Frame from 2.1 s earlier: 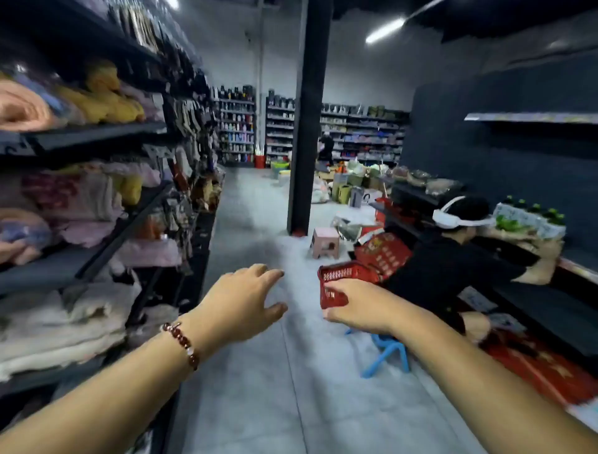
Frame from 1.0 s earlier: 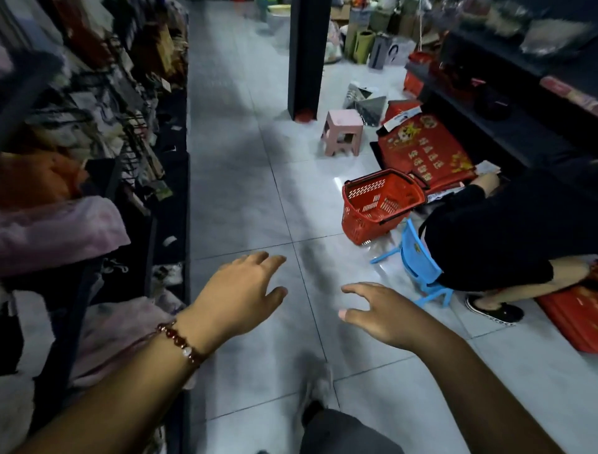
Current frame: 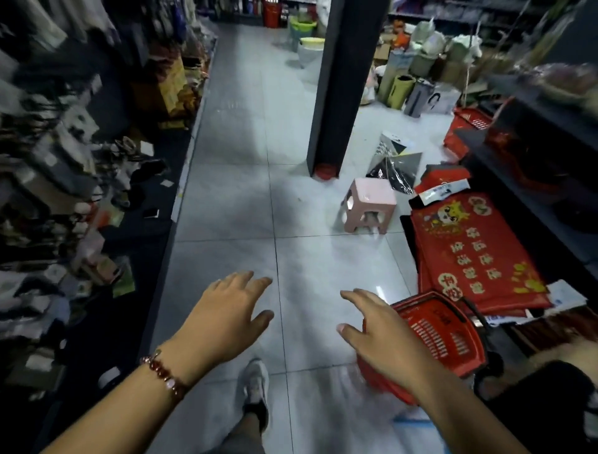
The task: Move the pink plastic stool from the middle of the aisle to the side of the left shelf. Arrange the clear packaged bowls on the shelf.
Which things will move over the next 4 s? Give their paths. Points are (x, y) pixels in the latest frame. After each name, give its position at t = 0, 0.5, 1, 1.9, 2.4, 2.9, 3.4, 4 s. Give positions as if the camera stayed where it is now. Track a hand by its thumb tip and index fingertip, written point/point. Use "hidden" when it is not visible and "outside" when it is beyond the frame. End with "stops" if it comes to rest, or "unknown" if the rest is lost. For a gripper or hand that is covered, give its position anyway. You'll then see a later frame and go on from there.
left hand: (276, 309)/(271, 270) (326, 177)/(325, 164) (377, 133)/(379, 124) (455, 79)/(462, 75) (536, 67)/(549, 60) (593, 61)/outside outside (573, 66)/(585, 63)
right hand: (338, 324)/(338, 290) (349, 199)/(359, 188) (400, 157)/(407, 154) (471, 84)/(485, 80) (544, 71)/(560, 67) outside outside (579, 63)/(591, 61)

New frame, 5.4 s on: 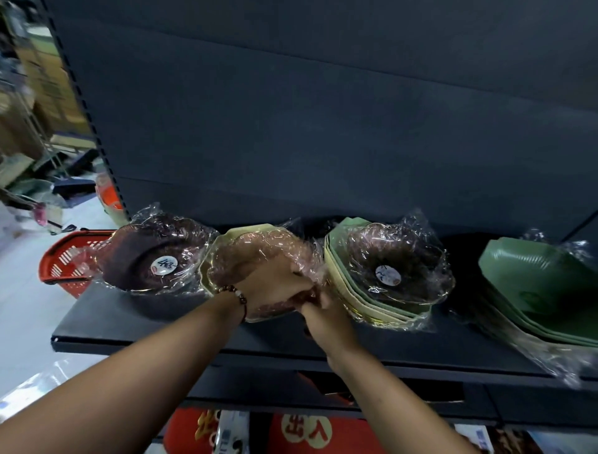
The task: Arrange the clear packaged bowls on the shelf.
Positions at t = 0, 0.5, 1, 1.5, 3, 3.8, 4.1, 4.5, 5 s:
clear pink wrapped bowl: (264, 267) (267, 269) (263, 263) (282, 267) (431, 283) (193, 247) (141, 237) (147, 248) (149, 251)
left hand: (309, 283)/(298, 295) (294, 264)/(291, 278) (266, 286)/(263, 289) (281, 255)/(274, 250) (418, 305)/(416, 297) (133, 282)/(145, 274) (78, 246)/(76, 239) (118, 276)/(127, 259) (126, 287)/(132, 272)
right hand: (296, 302)/(292, 292) (285, 278)/(287, 281) (290, 283)/(296, 275) (304, 268)/(307, 262) (505, 330)/(493, 315) (214, 311)/(190, 299) (166, 278)/(139, 272) (162, 280)/(145, 278) (146, 287)/(149, 257)

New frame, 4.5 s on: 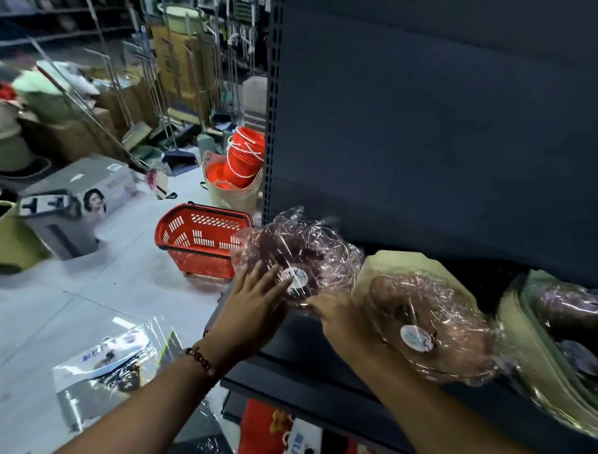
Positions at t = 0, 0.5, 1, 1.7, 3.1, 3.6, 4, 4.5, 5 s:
clear pink wrapped bowl: (430, 325) (430, 325) (430, 325) (446, 338) (456, 361) (416, 323) (330, 268) (298, 259) (296, 259)
left hand: (292, 300)/(289, 276) (289, 307)/(285, 286) (396, 356)/(402, 328) (418, 398)/(438, 397) (446, 376)/(448, 324) (368, 340)/(378, 318) (295, 279)/(296, 265) (267, 278)/(253, 235) (282, 291)/(281, 271)
right hand: (323, 307)/(305, 301) (307, 313)/(309, 277) (424, 377)/(434, 330) (513, 390)/(503, 382) (496, 448)/(478, 431) (485, 389)/(524, 355) (337, 349)/(341, 300) (315, 305)/(302, 302) (301, 301)/(301, 272)

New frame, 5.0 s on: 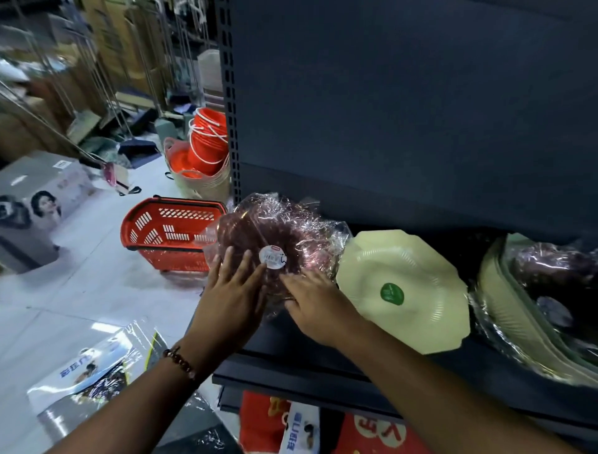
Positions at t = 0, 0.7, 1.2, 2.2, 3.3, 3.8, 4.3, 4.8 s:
clear gold-rimmed wrapped bowl: (559, 293) (559, 293) (554, 296) (595, 299) outside (589, 325) (378, 262) (282, 246)
left hand: (264, 287)/(260, 265) (571, 353)/(586, 312) outside outside outside outside (370, 304)/(361, 268) (257, 276)/(235, 249)
right hand: (286, 294)/(282, 264) (597, 373)/outside outside outside outside outside (458, 312)/(483, 260) (332, 261)/(332, 226)

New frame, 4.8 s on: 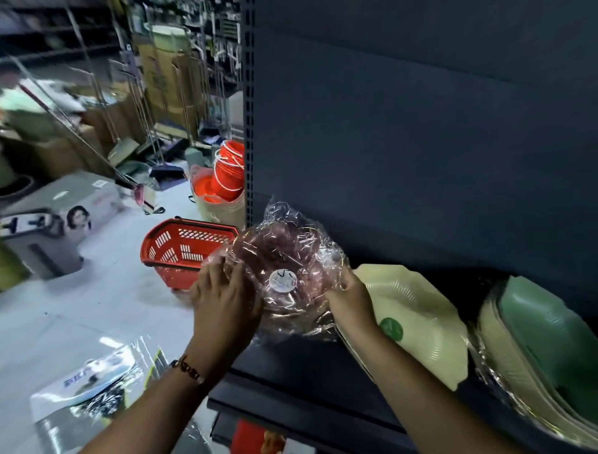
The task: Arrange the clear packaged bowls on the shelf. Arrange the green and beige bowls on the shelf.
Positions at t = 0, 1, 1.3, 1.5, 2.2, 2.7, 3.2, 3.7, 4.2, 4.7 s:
green octagonal bowl: (551, 346) (551, 346) (551, 346) (551, 346) (594, 362) outside outside outside outside (583, 433)
left hand: (257, 297)/(239, 270) (362, 360)/(368, 340) (370, 397)/(379, 379) (393, 400)/(413, 366) (580, 424)/(584, 427) outside outside outside outside outside
right hand: (329, 289)/(332, 256) (380, 377)/(381, 344) (410, 426)/(404, 387) (441, 403)/(443, 359) outside outside outside outside outside outside

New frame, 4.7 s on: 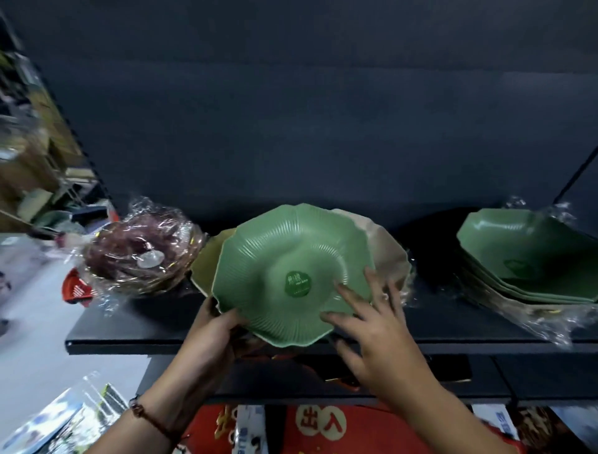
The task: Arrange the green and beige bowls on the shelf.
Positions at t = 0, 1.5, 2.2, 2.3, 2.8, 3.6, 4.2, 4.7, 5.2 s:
green octagonal bowl: (294, 275) (241, 261) stops
beige octagonal bowl: (383, 248) (383, 248) (354, 237) (357, 237) (372, 243) (321, 228) (251, 219) (212, 229) (223, 250)
left hand: (263, 315)/(257, 298) (253, 280)/(261, 254) (332, 304)/(342, 300) (328, 307)/(338, 300) (345, 278)/(362, 279) (288, 250)/(275, 204) (205, 245)/(208, 209) (170, 258)/(183, 235) (187, 259)/(196, 229)
right hand: (337, 339)/(320, 317) (271, 287)/(267, 253) (386, 310)/(396, 272) (389, 314)/(400, 276) (407, 273)/(401, 283) (353, 292)/(354, 277) (275, 267)/(295, 250) (205, 285)/(247, 223) (230, 292)/(221, 285)

